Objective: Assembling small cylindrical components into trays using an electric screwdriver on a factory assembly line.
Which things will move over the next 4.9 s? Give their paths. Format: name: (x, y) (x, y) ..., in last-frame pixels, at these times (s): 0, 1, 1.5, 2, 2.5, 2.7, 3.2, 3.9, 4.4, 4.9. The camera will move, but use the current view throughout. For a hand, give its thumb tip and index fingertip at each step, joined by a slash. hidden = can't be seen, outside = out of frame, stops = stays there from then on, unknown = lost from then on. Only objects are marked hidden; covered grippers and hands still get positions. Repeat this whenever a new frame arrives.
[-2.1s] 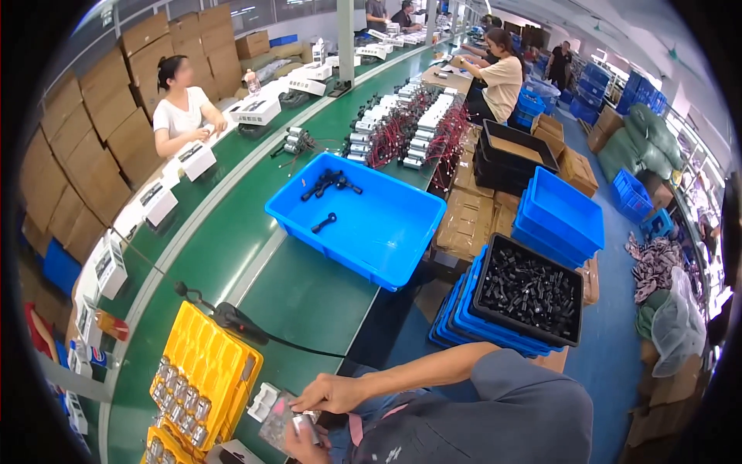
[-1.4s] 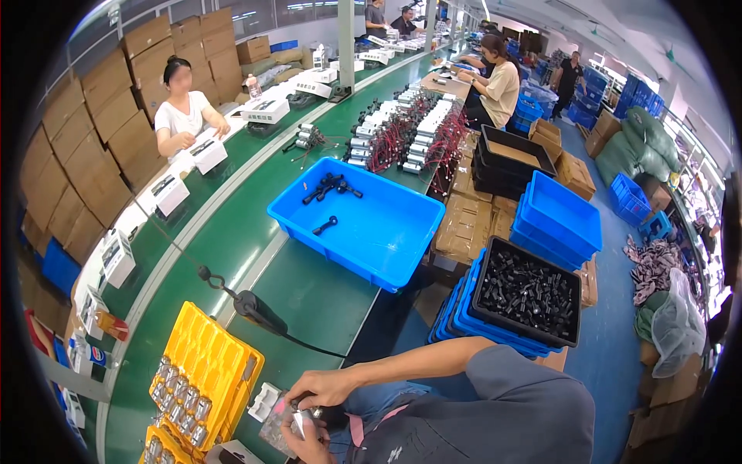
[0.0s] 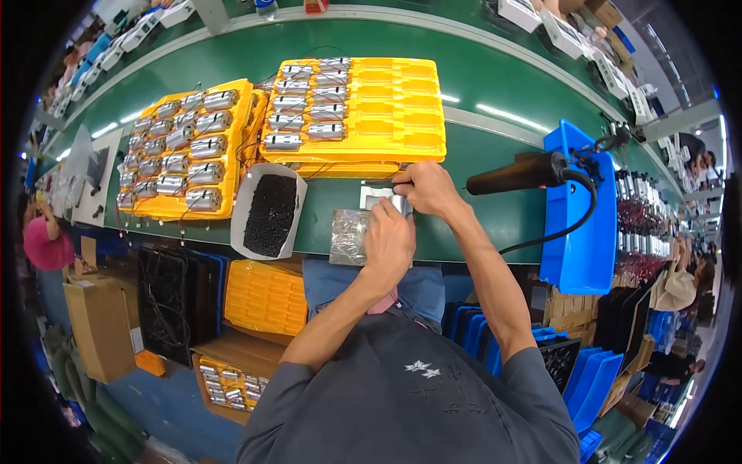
black electric screwdriver: (518, 175) (520, 167) (490, 174) (475, 161) (451, 138) (448, 137) (449, 138) (456, 142) (467, 149) (485, 188)
black plastic crank arm: (401, 182) (415, 191) stops
left hand: (409, 218)/(385, 200) (272, 214)/(269, 208) (392, 198)/(390, 191) (397, 198)/(394, 190) (396, 204)/(396, 192) (394, 205)/(396, 193) (403, 212)/(399, 189) (404, 213)/(396, 186) (400, 204)/(393, 188) (399, 193)/(395, 198)
right hand: (402, 189)/(395, 181) (498, 164)/(522, 133) (449, 171)/(476, 142) (431, 162)/(459, 132) (408, 149)/(427, 119) (405, 150)/(423, 120) (410, 145)/(425, 123) (417, 143)/(432, 123) (425, 151)/(442, 122) (464, 180)/(486, 152)

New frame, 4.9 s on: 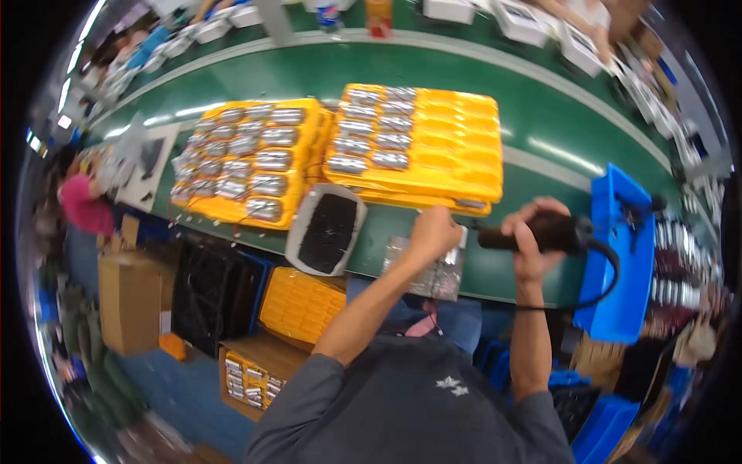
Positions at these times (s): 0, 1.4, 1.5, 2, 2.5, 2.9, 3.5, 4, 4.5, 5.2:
black electric screwdriver: (536, 235) (547, 243) (548, 243) (546, 244) (528, 236) (485, 177) (481, 182) (489, 185) (472, 187) (499, 195)
left hand: (452, 227)/(447, 231) (461, 255)/(459, 246) (461, 255)/(459, 247) (463, 255)/(458, 248) (446, 246)/(446, 241) (452, 228)/(452, 219) (446, 235)/(448, 223) (450, 235)/(450, 226) (447, 264)/(456, 219) (453, 264)/(458, 212)

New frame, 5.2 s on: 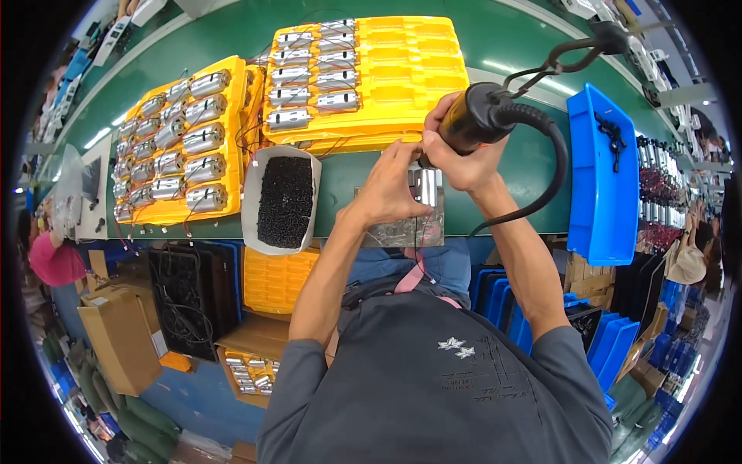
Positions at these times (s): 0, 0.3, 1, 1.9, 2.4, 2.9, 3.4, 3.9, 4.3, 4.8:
black electric screwdriver: (470, 122) (524, 150) (521, 270) (544, 240) (548, 208) (521, 180) (551, 132) stops
silver cylindrical motor with wires: (427, 188) (429, 188) (440, 190) (544, 127) stops
silver cylindrical motor with wires: (336, 27) (336, 27) (336, 27) (336, 27) (325, 18) (315, 11) (333, 48) (460, 277) (467, 247) (446, 257)
black plastic crank arm: hidden hidden (595, 151) (595, 151) (595, 151) (595, 151) (595, 151) (617, 175) (591, 310) (484, 272)
left hand: (430, 206)/(425, 147) (432, 202)/(423, 143) (429, 182)/(415, 153) (505, 90)/(481, 66) (342, 31)/(325, 21) (320, 12)/(318, 3) (333, 48)/(343, 26) (467, 266)/(465, 230) (486, 273)/(484, 252) (463, 263)/(448, 241)
right hand: (425, 137)/(432, 111) (487, 151)/(505, 103) (525, 284)/(565, 233) (523, 249)/(539, 213) (518, 216)/(536, 172) (505, 194)/(513, 135) (598, 146)/(605, 126) (618, 191)/(624, 181) (596, 294)/(585, 280) (501, 251)/(486, 226)

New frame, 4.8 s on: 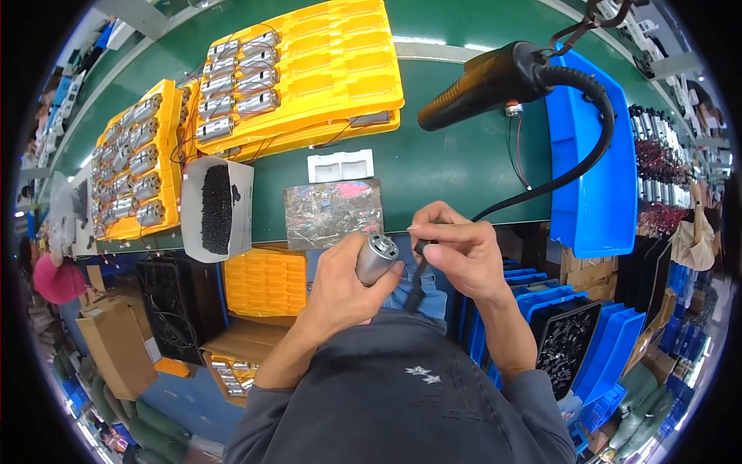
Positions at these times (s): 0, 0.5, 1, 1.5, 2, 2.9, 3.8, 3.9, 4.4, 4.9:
black electric screwdriver: (487, 85) (487, 85) (487, 85) (487, 85) (487, 85) (487, 85) (520, 144) (522, 154) (470, 114) (462, 113)
silver cylindrical motor with wires: (376, 259) (381, 255) (380, 241) (374, 235) (370, 232) (355, 177) stops
black plastic crank arm: (419, 276) (402, 250) (423, 246) (413, 240) (396, 202) hidden (357, 146) (357, 146) hidden hidden
left hand: (397, 265)/(379, 239) (395, 267)/(379, 245) (383, 256)/(366, 244) (358, 246)/(359, 227) (382, 247)/(370, 218) (368, 189)/(339, 171) (223, 208)/(219, 207) (219, 204)/(215, 201) (355, 166)/(351, 157) (357, 166)/(352, 156)
right hand: (435, 250)/(413, 220) (405, 244)/(390, 220) (408, 215)/(393, 213) (388, 210)/(382, 219) (384, 211)/(383, 199) (355, 152)/(348, 138) (476, 133)/(495, 86) (485, 145)/(504, 93) (386, 112)/(414, 61) (378, 113)/(405, 64)

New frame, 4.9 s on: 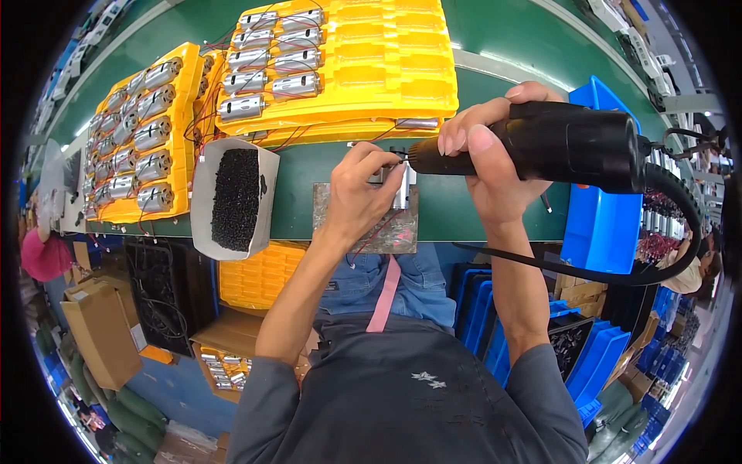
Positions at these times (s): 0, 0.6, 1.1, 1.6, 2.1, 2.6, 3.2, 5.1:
black electric screwdriver: (539, 146) (528, 134) (495, 100) (479, 94) (468, 92) (465, 80) (516, 127) (505, 106)
silver cylindrical motor with wires: (401, 188) (401, 188) (402, 185) (399, 184) (396, 185) (401, 182) (392, 186) (533, 117)
left hand: (398, 169)/(396, 159) (399, 171)/(395, 162) (396, 164)/(394, 152) (384, 169)/(392, 155) (393, 211)/(398, 138) (405, 204)/(396, 130) (403, 205)/(392, 130) (522, 36)/(515, 9)
right hand: (468, 130)/(510, 89) (446, 125)/(476, 94) (420, 107)/(444, 77) (412, 104)/(435, 75) (392, 116)/(410, 72) (378, 109)/(384, 68) (447, 127)/(498, 51) (538, 205)/(584, 143)

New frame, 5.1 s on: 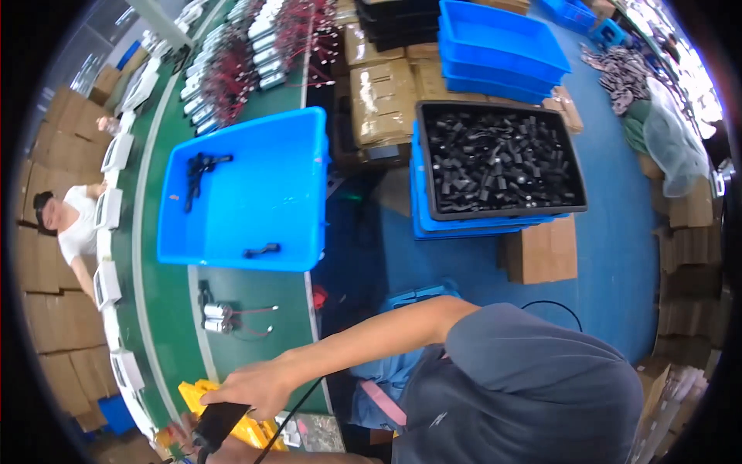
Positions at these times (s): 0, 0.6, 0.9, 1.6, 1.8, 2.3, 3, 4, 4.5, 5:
black electric screwdriver: (220, 422) (209, 403) stops
blue plastic bin: (246, 191) (242, 200) (264, 186) (599, 121) (587, 101) (617, 72) (424, 65) (502, 19) (507, 17) (502, 23)
left hand: (185, 420)/(174, 418) (262, 286)/(252, 284) (235, 249)/(246, 242) (457, 137)/(420, 113) (464, 125)/(428, 103) (445, 103)/(416, 77) (363, 168)/(360, 157) (383, 331)/(379, 319) (410, 283)/(397, 274) (441, 203)/(428, 196)
right hand: (254, 415)/(203, 401) (306, 193)/(312, 173) (366, 177)/(352, 152) (661, 179)/(669, 133) (661, 174)/(668, 126) (681, 147)/(688, 124) (492, 116)/(487, 81) (521, 45)/(519, 37) (521, 45)/(520, 30) (568, 164)/(567, 163)

